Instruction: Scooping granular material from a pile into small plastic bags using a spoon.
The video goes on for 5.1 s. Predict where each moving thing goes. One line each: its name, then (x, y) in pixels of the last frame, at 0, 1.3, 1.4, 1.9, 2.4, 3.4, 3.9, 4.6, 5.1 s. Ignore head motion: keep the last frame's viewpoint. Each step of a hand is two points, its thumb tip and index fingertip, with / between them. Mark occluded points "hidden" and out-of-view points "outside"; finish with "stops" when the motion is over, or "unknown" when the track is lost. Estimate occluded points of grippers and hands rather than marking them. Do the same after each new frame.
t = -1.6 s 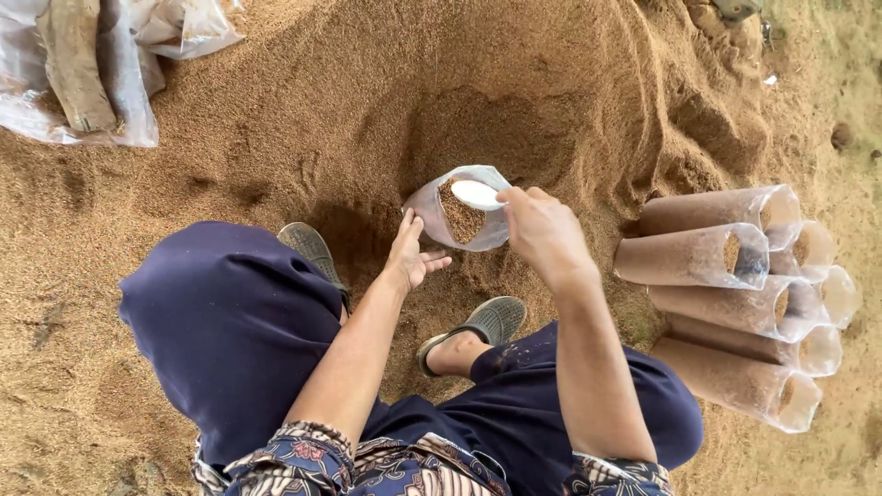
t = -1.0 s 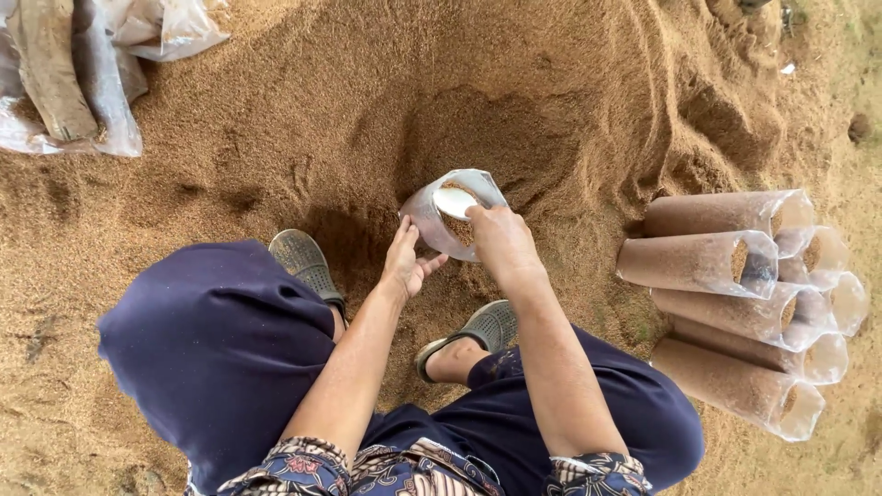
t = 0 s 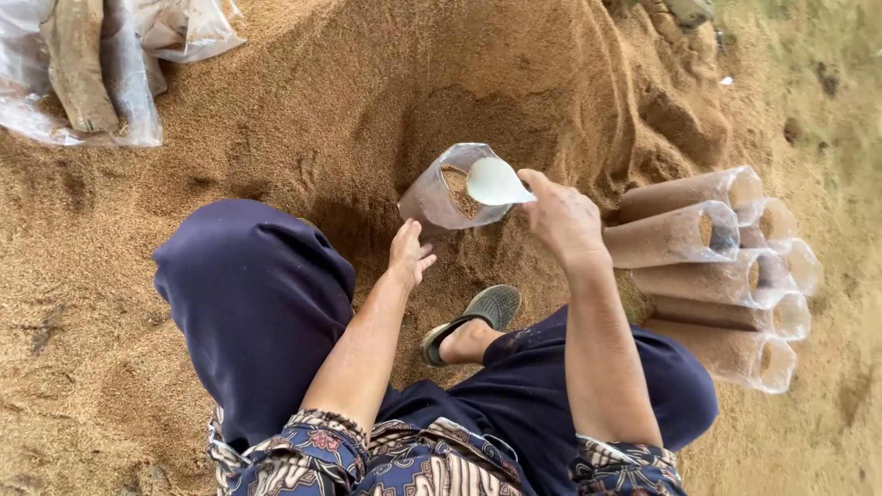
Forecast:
white plastic spoon: (502, 185) (540, 144) (543, 187) (527, 206) (523, 164) (485, 228) (521, 144) (548, 158) (516, 210)
clear plastic bag filled with grains: (455, 190) (443, 186) (443, 186) (457, 190) (467, 176) (472, 172) (483, 148) (476, 160) (476, 158)
left hand: (416, 223)/(407, 219) (392, 232)/(385, 239) (391, 226)/(391, 239) (396, 203)/(429, 214) (407, 186)/(427, 211) (469, 235)/(397, 197) (481, 214)/(404, 192) (467, 234)/(406, 192) (468, 231)/(403, 190)
right hand: (529, 206)/(522, 178) (552, 166)/(548, 150) (541, 203)/(543, 191) (525, 204)/(532, 197) (531, 186)/(527, 167) (501, 233)/(493, 235) (536, 163)/(532, 150) (540, 187)/(554, 167) (511, 205)/(525, 203)

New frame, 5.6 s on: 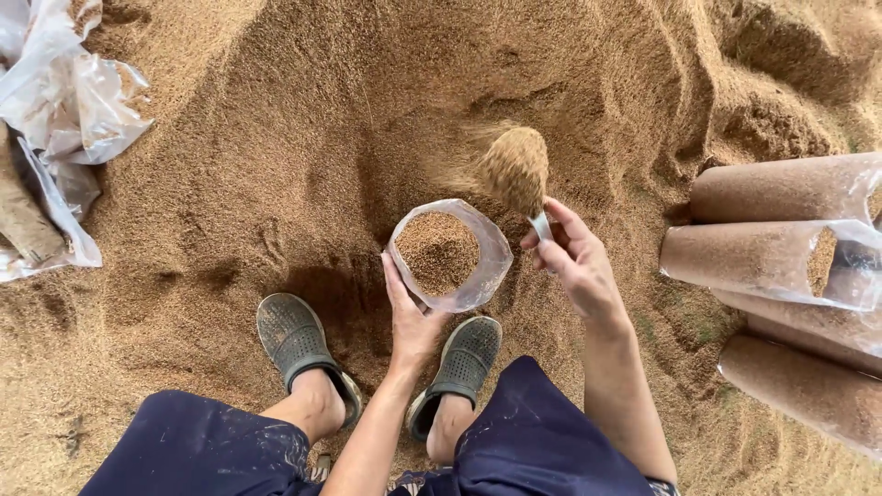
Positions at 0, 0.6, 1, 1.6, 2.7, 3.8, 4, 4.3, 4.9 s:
white plastic spoon: (529, 200) (616, 202) (539, 225) (527, 212) (525, 156) (536, 219) (508, 259) (545, 174) (533, 219)
clear plastic bag filled with grains: (448, 255) (440, 268) (442, 267) (445, 258) (438, 275) stops
left hand: (464, 300)/(383, 255) (460, 310)/(378, 263) (469, 309)/(377, 263) (462, 304)/(380, 257) (470, 310)/(379, 260) (457, 323)/(382, 271) (460, 323)/(387, 272) (459, 320)/(377, 268) (448, 323)/(374, 269)
right hand: (541, 248)/(541, 196) (586, 228)/(623, 213) (526, 227)/(554, 211) (542, 261)/(541, 206) (535, 173)/(532, 155) (566, 237)/(553, 218) (540, 266)/(535, 258) (557, 187)/(555, 175) (564, 236)/(556, 213)

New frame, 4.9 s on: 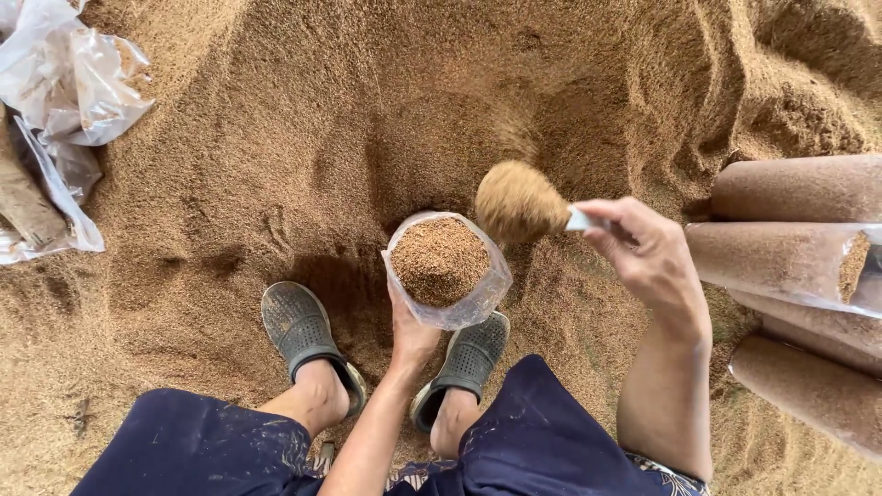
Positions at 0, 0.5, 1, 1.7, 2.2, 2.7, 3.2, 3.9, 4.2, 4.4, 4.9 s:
white plastic spoon: (554, 214) (510, 268) (556, 236) (570, 165) (465, 278) (517, 253) (553, 164) (563, 198) (491, 262) (478, 245) (532, 136)
clear plastic bag filled with grains: (445, 267) (436, 267) (439, 273) (445, 269) (437, 268) (436, 272) (433, 277) (446, 244) (446, 244) (446, 244) (454, 226)
left hand: (456, 315)/(381, 255) (464, 314)/(393, 264) (446, 322)/(385, 263) (451, 317)/(390, 257) (460, 311)/(388, 259) (447, 323)/(393, 266) (440, 328)/(388, 270) (397, 302)/(338, 221) (357, 336)/(267, 205) (326, 338)/(288, 218) (416, 224)/(380, 215)
right hand: (586, 234)/(578, 209) (566, 259)/(539, 254) (585, 245)/(583, 237) (599, 187)/(597, 167) (525, 262)/(507, 264) (554, 258)/(548, 251) (569, 170)/(566, 159) (606, 221)/(606, 195) (562, 273)/(552, 246) (546, 247)/(534, 248) (503, 201)/(523, 194)

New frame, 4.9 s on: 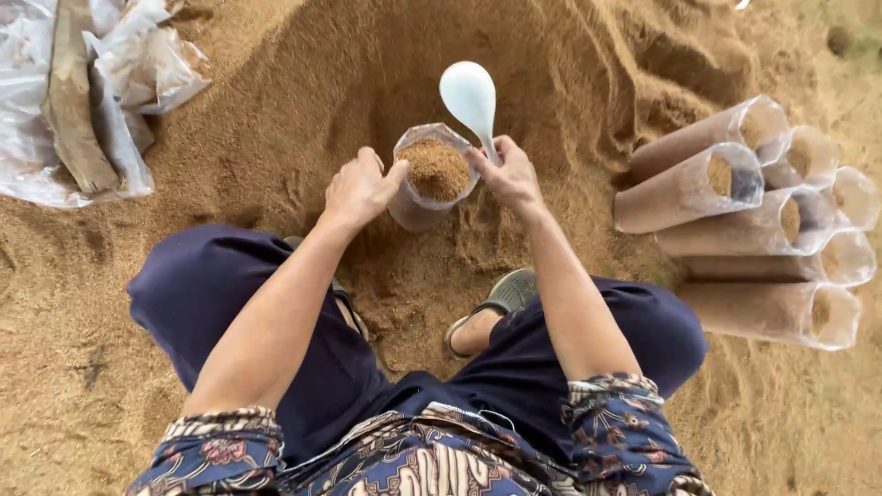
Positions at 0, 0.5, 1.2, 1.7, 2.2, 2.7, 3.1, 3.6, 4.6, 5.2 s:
white plastic spoon: (474, 107) (482, 103) (515, 139) (492, 153) (486, 165) (550, 135) (491, 152) (480, 161) (500, 131) (476, 169)
clear plastic bag filled with grains: (431, 176) (441, 171) (465, 207) (458, 221) (457, 229) (469, 217) (464, 219) (468, 218) (472, 207) (458, 229)
left hand: (406, 167)/(378, 176) (400, 159)/(399, 177) (428, 209)/(425, 223) (435, 232)/(417, 243) (421, 227)/(416, 235) (432, 212)/(423, 225) (434, 231)/(431, 241) (430, 212)/(420, 224) (433, 206)/(426, 222) (425, 232)/(414, 240)
right hand: (462, 152)/(476, 156) (487, 155)/(493, 162) (512, 196)/(515, 199) (491, 199)/(499, 206) (487, 214)/(494, 218) (534, 184)/(533, 190) (497, 200)/(503, 205) (501, 217)/(506, 207) (510, 184)/(515, 190) (482, 214)/(489, 219)

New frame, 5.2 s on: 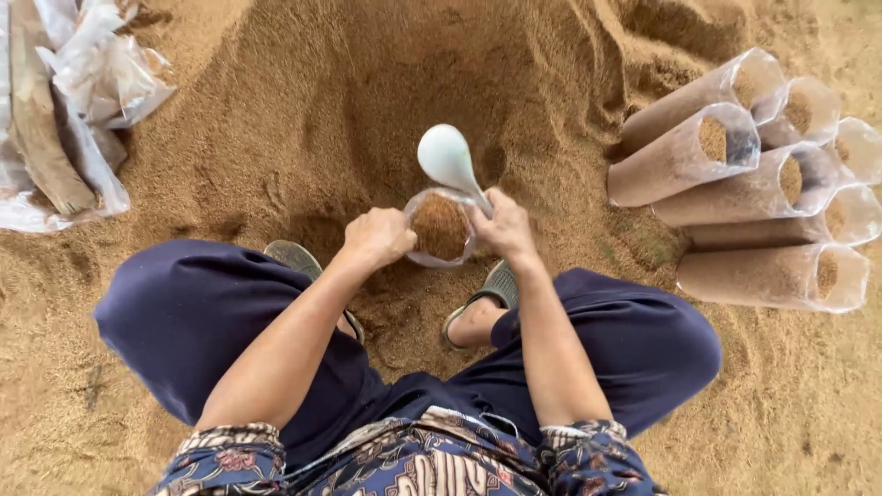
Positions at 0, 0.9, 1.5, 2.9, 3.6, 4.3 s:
white plastic spoon: (452, 165) (456, 162) (459, 160) (425, 170) (395, 191) (606, 144)
clear plastic bag filled with grains: (440, 227) (440, 229) (448, 229) (428, 224) (418, 224) (594, 214)
left hand: (406, 233)/(397, 242) (410, 233)/(401, 242) (416, 240)/(404, 247) (396, 230)/(391, 239) (390, 225)/(379, 238) (429, 200)/(408, 227)
right hand: (461, 209)/(470, 215) (467, 211)/(475, 210) (474, 204)/(479, 209) (473, 207)/(463, 204) (462, 218)/(432, 206) (642, 218)/(635, 191)

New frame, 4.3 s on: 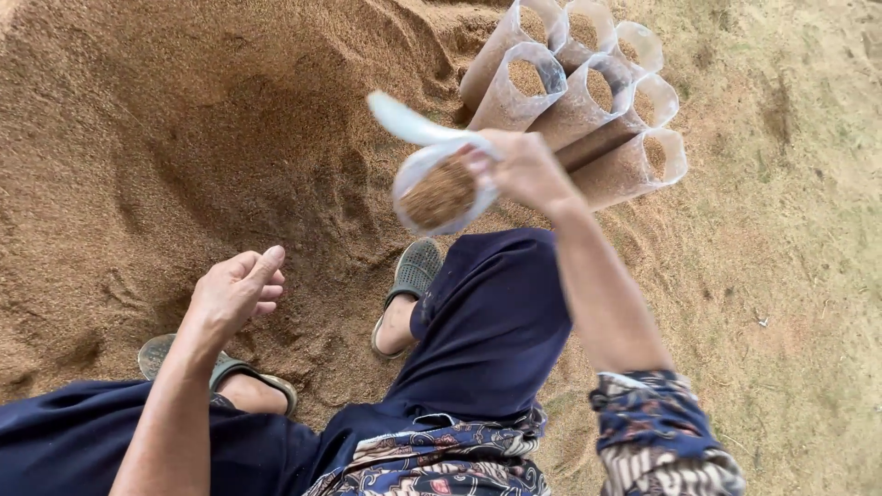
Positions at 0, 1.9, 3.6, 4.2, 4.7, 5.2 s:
white plastic spoon: (413, 124) hidden (490, 67) outside outside (133, 54)
clear plastic bag filled with grains: (444, 187) hidden (585, 160) stops
empty crumpled plastic bag: hidden hidden hidden (110, 98) (219, 151) (205, 200)
left hand: (278, 251)/(278, 283) (233, 262)/(226, 277) unknown
right hand: (479, 173)/(459, 153) (527, 39)/(505, 27) (498, 98)/(494, 104) (215, 58)/(200, 23) (227, 82)/(214, 76) (204, 125)/(186, 124)

